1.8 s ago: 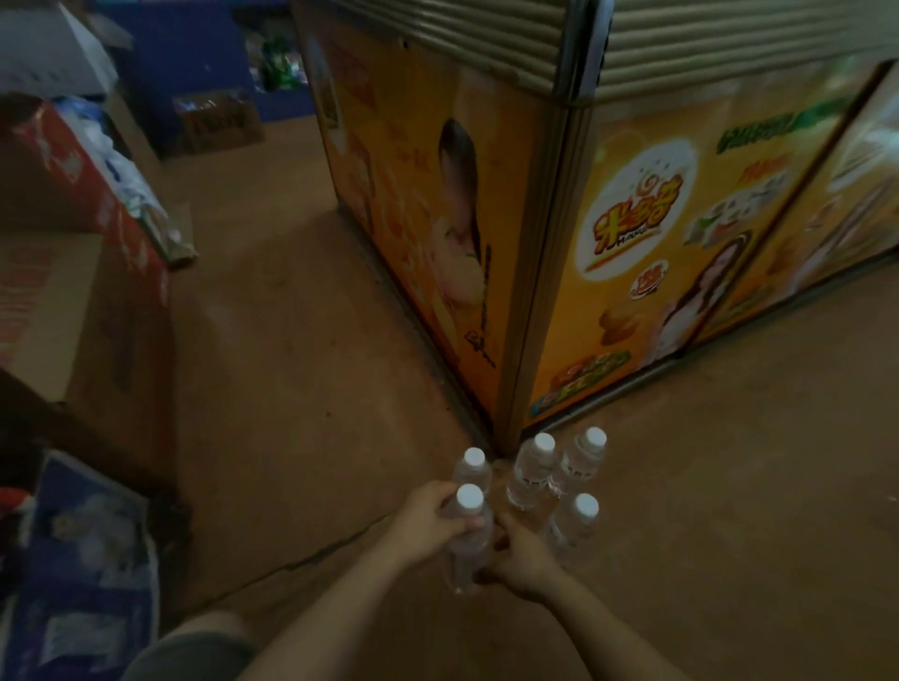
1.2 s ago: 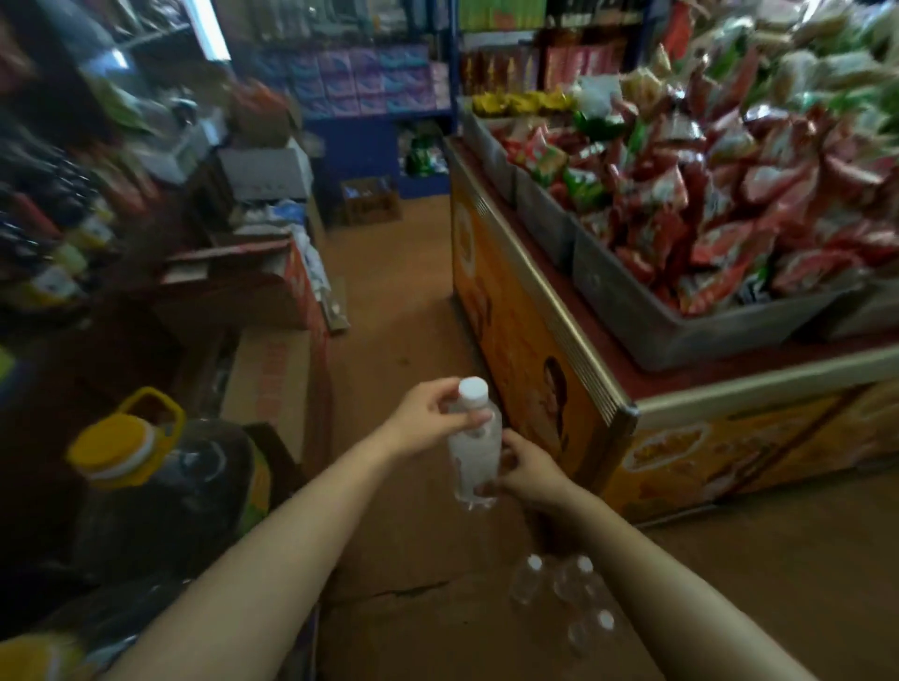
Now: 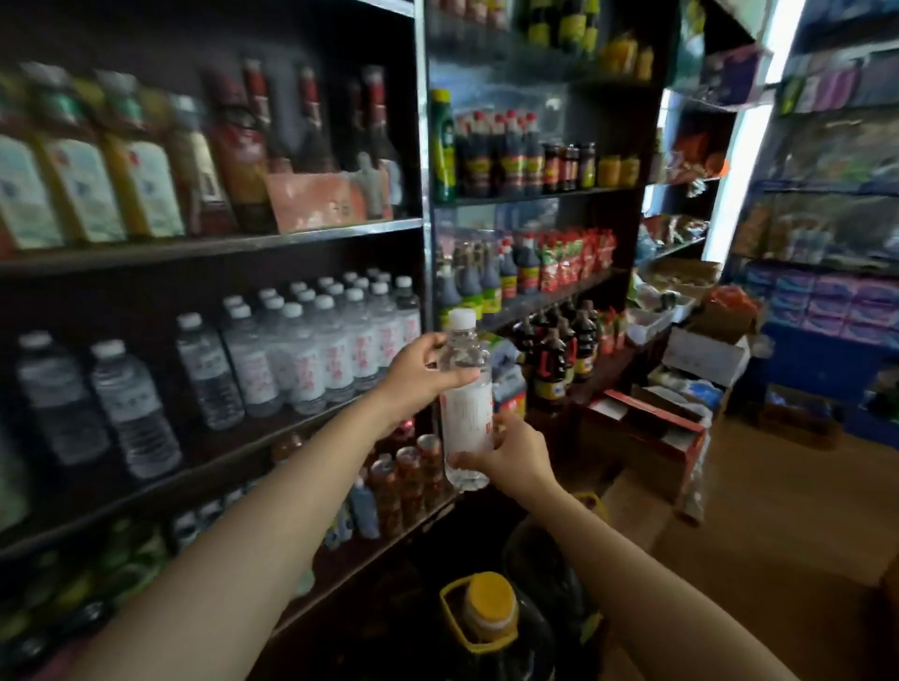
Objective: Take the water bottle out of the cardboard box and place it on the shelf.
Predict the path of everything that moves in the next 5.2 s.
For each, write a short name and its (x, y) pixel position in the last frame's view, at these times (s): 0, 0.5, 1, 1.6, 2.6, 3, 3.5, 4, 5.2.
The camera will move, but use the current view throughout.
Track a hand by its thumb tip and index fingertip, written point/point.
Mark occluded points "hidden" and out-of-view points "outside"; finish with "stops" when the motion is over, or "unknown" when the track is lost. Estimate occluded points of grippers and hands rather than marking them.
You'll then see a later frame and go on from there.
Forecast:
water bottle with red-lettered white label: (465, 403) (275, 368) (267, 370) (263, 368) stops
left hand: (478, 372)/(462, 347) (297, 342)/(272, 330) (280, 360)/(263, 338) (270, 353)/(255, 326) (283, 345)/(256, 316) (563, 444)/(551, 400) outside outside outside
right hand: (449, 456)/(481, 431) (264, 412)/(298, 395) (264, 408)/(285, 398) (265, 400)/(285, 394) (390, 395)/(409, 389) (637, 512)/(659, 506) outside outside outside

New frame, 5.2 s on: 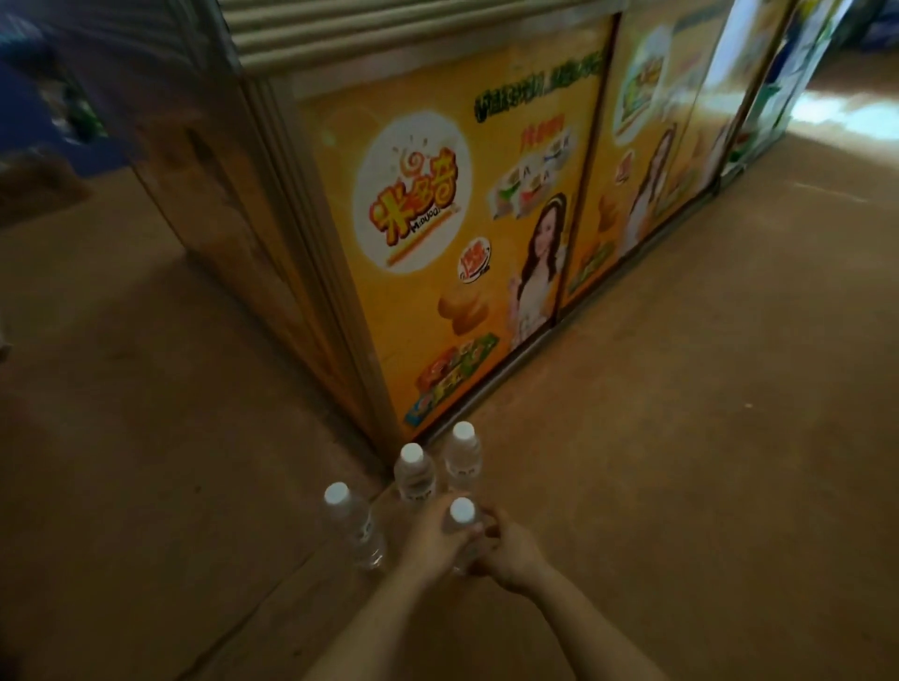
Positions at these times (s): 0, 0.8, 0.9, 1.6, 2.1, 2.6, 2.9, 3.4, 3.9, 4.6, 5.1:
clear water bottle with black lettering: (465, 536) (488, 274) (469, 76) hidden hidden hidden hidden hidden hidden hidden hidden
left hand: (480, 527)/(470, 498) (507, 206)/(494, 186) (502, 1)/outside unknown
right hand: (470, 557)/(479, 499) (502, 392)/(494, 329) (493, 296)/(479, 240) unknown

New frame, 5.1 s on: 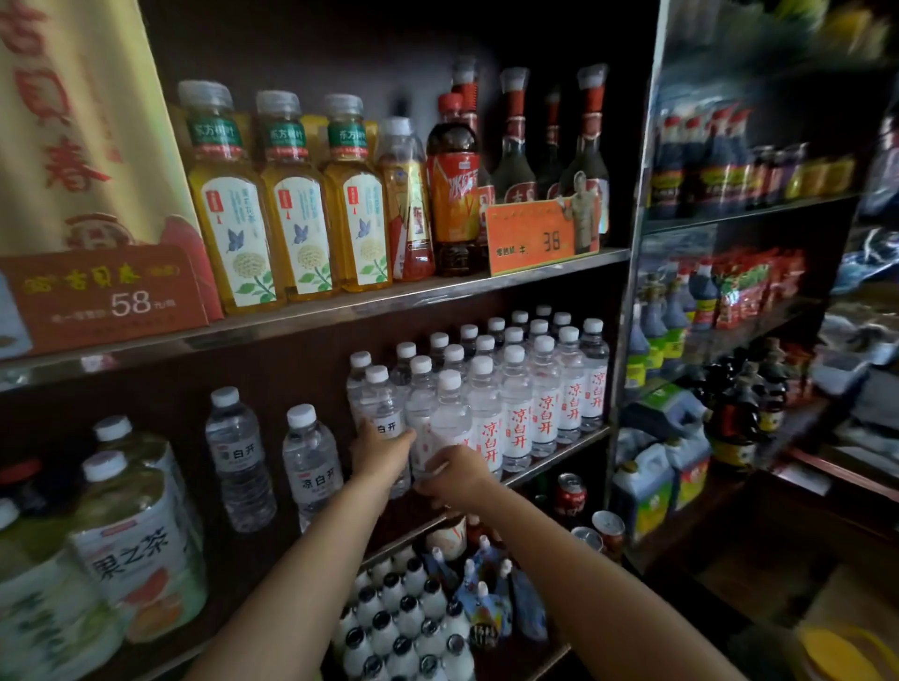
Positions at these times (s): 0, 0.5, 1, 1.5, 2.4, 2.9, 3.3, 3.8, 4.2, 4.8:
clear water bottle with black lettering: (384, 425) (370, 412) stops
clear water bottle with black lettering: outside outside outside outside outside outside outside outside outside (498, 521)
left hand: (415, 429)/(382, 417) (615, 576)/(614, 584) unknown
right hand: (415, 488)/(427, 483) (730, 676)/outside unknown

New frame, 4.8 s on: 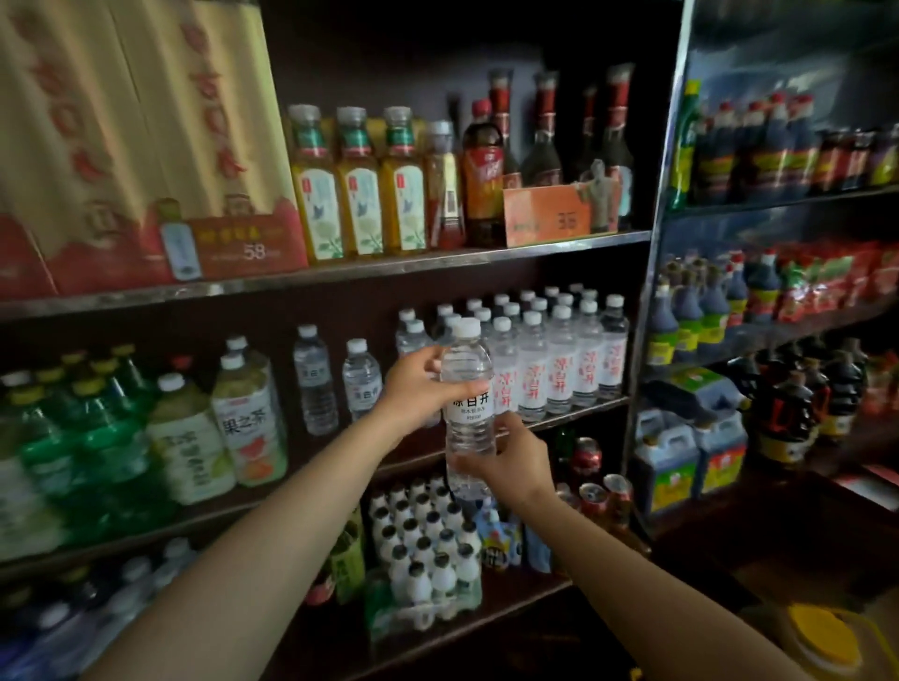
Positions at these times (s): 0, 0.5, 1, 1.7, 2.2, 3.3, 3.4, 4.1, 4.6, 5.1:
clear water bottle with black lettering: (468, 409) (429, 398) (440, 386) (436, 381) (437, 369) stops
left hand: (486, 388)/(470, 362) (443, 383)/(431, 362) (451, 374)/(435, 351) (438, 373)/(421, 352) (532, 405)/(521, 383) unknown
right hand: (449, 455)/(482, 431) (415, 438)/(432, 417) (433, 417)/(454, 406) (441, 399)/(458, 401) (562, 443)/(580, 451) unknown

